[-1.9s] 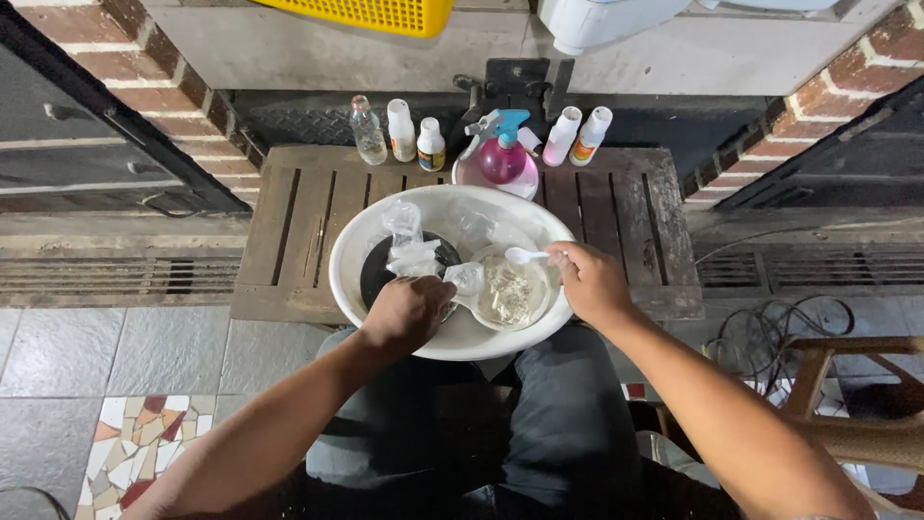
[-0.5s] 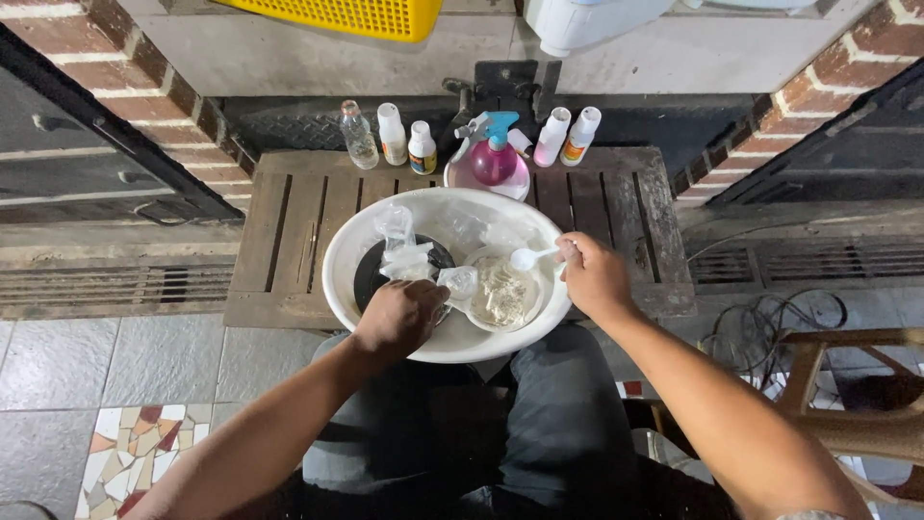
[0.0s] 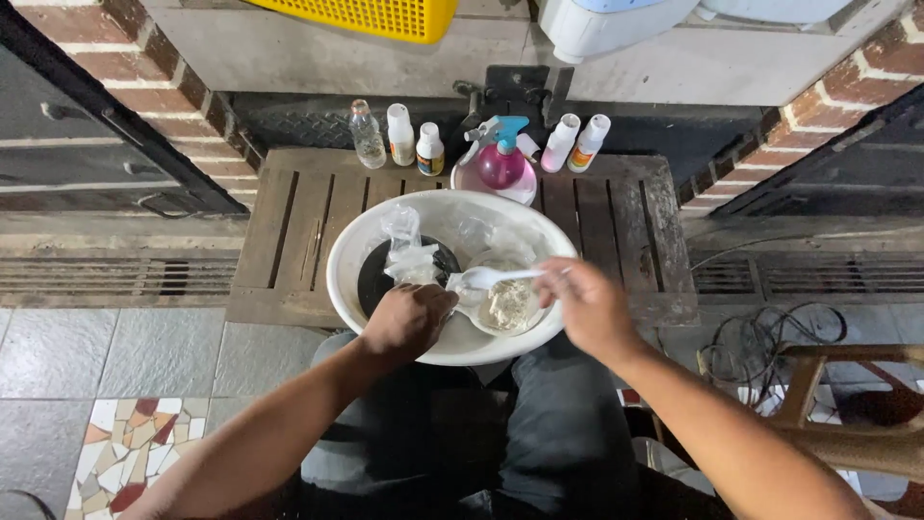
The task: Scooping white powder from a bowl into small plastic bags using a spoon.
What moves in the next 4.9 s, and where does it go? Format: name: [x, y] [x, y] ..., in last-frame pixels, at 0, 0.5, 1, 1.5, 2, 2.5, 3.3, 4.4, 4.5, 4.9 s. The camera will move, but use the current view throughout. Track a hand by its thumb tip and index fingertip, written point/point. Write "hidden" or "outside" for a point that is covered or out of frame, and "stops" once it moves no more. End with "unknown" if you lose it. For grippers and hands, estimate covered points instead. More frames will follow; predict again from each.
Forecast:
white plastic spoon: [508, 274] [534, 262] [536, 268] [543, 259] [495, 291] [528, 266] [529, 272] [542, 267] stops
right hand: [549, 270]/[536, 270] [561, 262]/[545, 257] [554, 262]/[547, 260] [567, 246]/[562, 251] [524, 294]/[511, 293] [556, 282]/[532, 269] [558, 279]/[537, 269] [555, 261]/[551, 261] [556, 258]/[553, 259] [561, 254]/[556, 255]

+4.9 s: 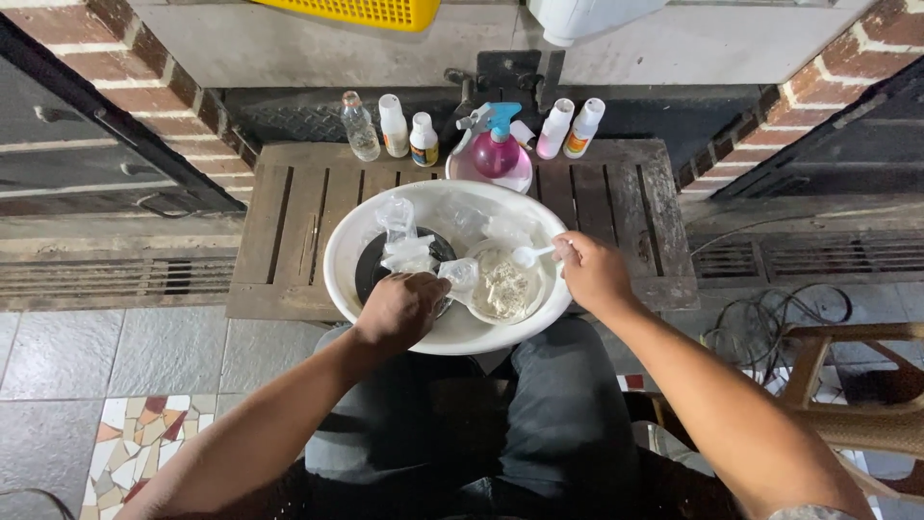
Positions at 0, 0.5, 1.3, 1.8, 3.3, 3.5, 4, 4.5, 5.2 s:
white plastic spoon: [541, 251] [542, 250] [546, 249] [524, 258] [502, 279] [502, 278] [522, 263] [532, 264] [540, 258]
right hand: [558, 242]/[553, 243] [556, 246]/[555, 246] [563, 237]/[560, 243] [575, 237]/[559, 241] [519, 298]/[513, 292] [517, 294]/[510, 292] [535, 274]/[527, 270] [542, 265]/[537, 258] [549, 252]/[548, 246]

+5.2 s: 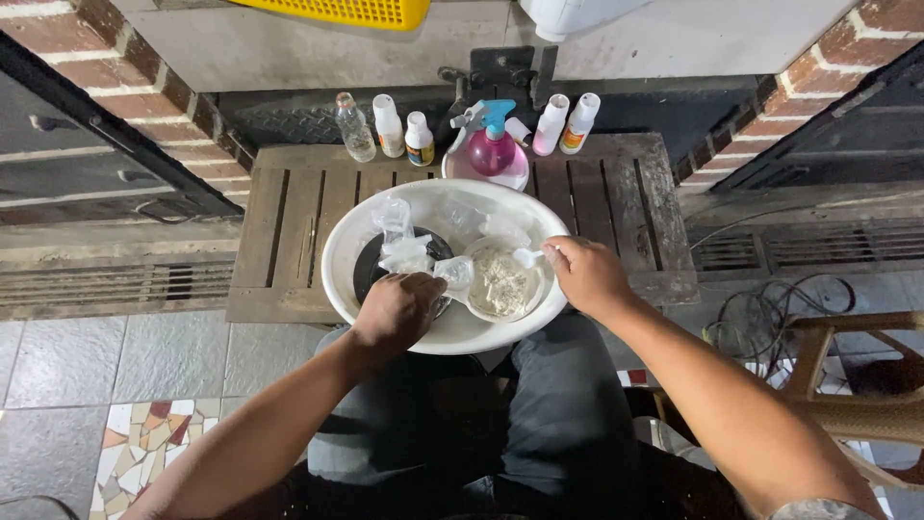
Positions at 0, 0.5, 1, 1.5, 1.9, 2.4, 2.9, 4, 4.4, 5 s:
white plastic spoon: [537, 254] [539, 255] [538, 252] [535, 256] [545, 249] [493, 279] [530, 253] stops
right hand: [545, 248]/[545, 242] [550, 246]/[549, 242] [551, 241]/[548, 241] [545, 245]/[544, 243] [572, 232]/[563, 233] [525, 288]/[508, 285] [543, 246]/[541, 242] [554, 240]/[550, 243] stops

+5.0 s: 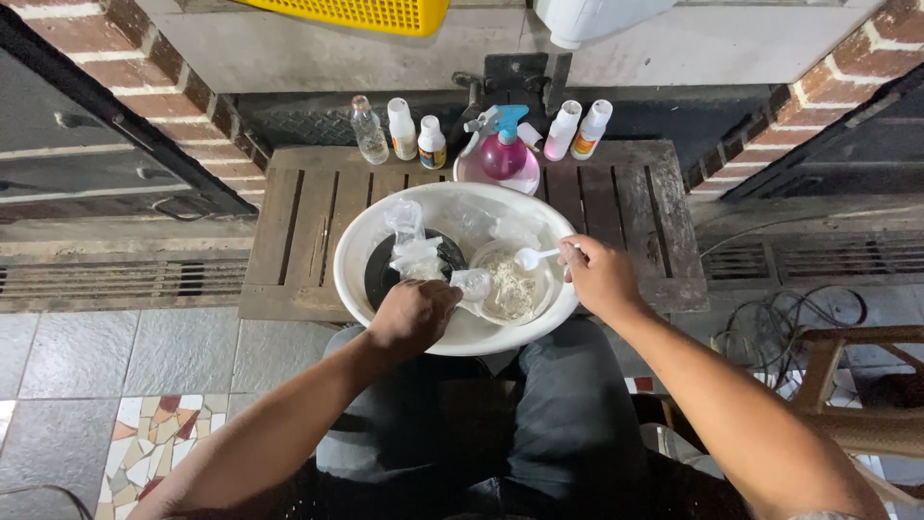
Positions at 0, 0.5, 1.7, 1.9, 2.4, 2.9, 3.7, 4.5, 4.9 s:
white plastic spoon: [544, 254] [544, 254] [500, 279] [531, 251] [536, 261] [535, 262] [539, 257] [544, 253] [546, 250]
small clear plastic bag: [471, 287] [471, 287] [474, 286] [454, 257] [462, 265] [461, 263] [459, 261] [466, 274] [467, 276]
left hand: [451, 305]/[457, 300] [452, 304]/[460, 300] [458, 299]/[462, 303] [434, 267]/[440, 272] [439, 281]/[448, 277] [439, 280]/[447, 277] [439, 281]/[446, 272] [447, 289]/[448, 291] [447, 293]/[453, 286]
right hand: [562, 246]/[559, 247] [564, 243]/[562, 246] [530, 285]/[517, 285] [568, 245]/[559, 249] [551, 257]/[546, 249] [548, 262]/[542, 256] [553, 254]/[547, 246] [562, 248]/[557, 243] [563, 240]/[559, 243]

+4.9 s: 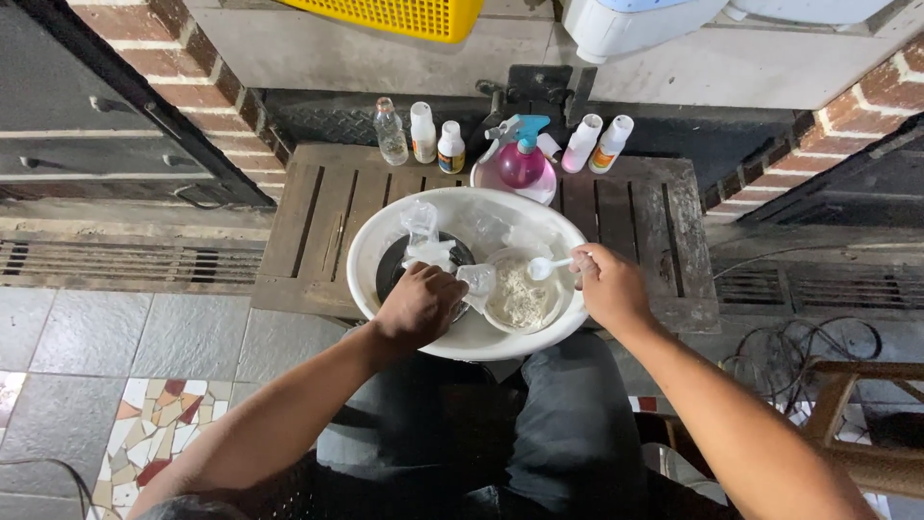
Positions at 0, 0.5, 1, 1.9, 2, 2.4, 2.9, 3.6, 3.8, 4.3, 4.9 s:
white plastic spoon: [557, 263] [539, 271] [555, 262] [562, 260] [564, 259] [512, 286] [553, 266] [558, 266] [564, 262] [511, 287] [556, 265]
right hand: [575, 254]/[571, 256] [575, 257]/[563, 267] [580, 253]/[577, 255] [589, 247]/[582, 253] [599, 243]/[586, 252] [540, 291]/[529, 294] [576, 265]/[565, 256] [575, 256]/[567, 261] [594, 245]/[584, 253] [535, 292]/[526, 291] [573, 260]/[566, 262]

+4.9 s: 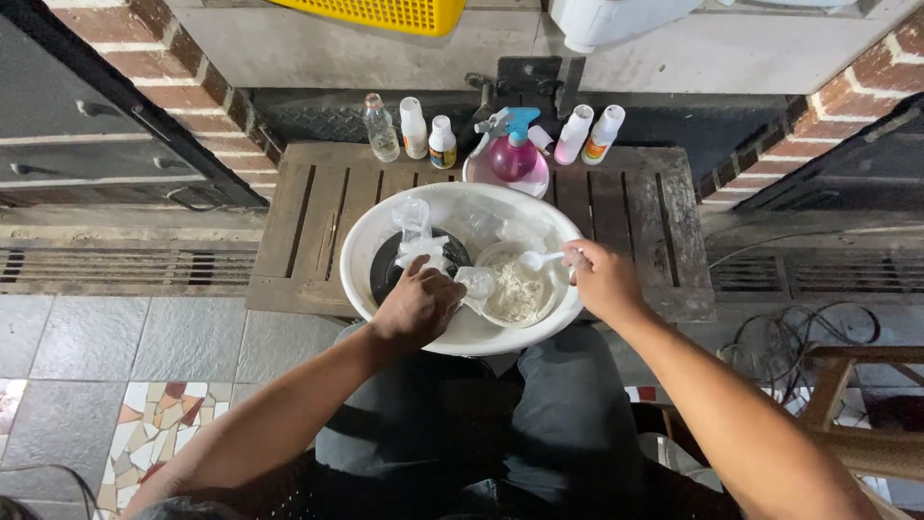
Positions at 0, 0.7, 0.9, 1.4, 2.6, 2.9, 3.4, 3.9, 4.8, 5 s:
white plastic spoon: [550, 257] [550, 251] [503, 277] [544, 255] [540, 257] [535, 252] [536, 264] [540, 259] [551, 257] [550, 263]
right hand: [567, 252]/[560, 253] [592, 233]/[578, 238] [539, 281]/[527, 274] [569, 253]/[555, 248] [570, 252]/[560, 252] [564, 260]/[546, 250] [562, 268]/[542, 258] [571, 265]/[551, 254] [562, 251]/[562, 247] [562, 256]/[561, 253]

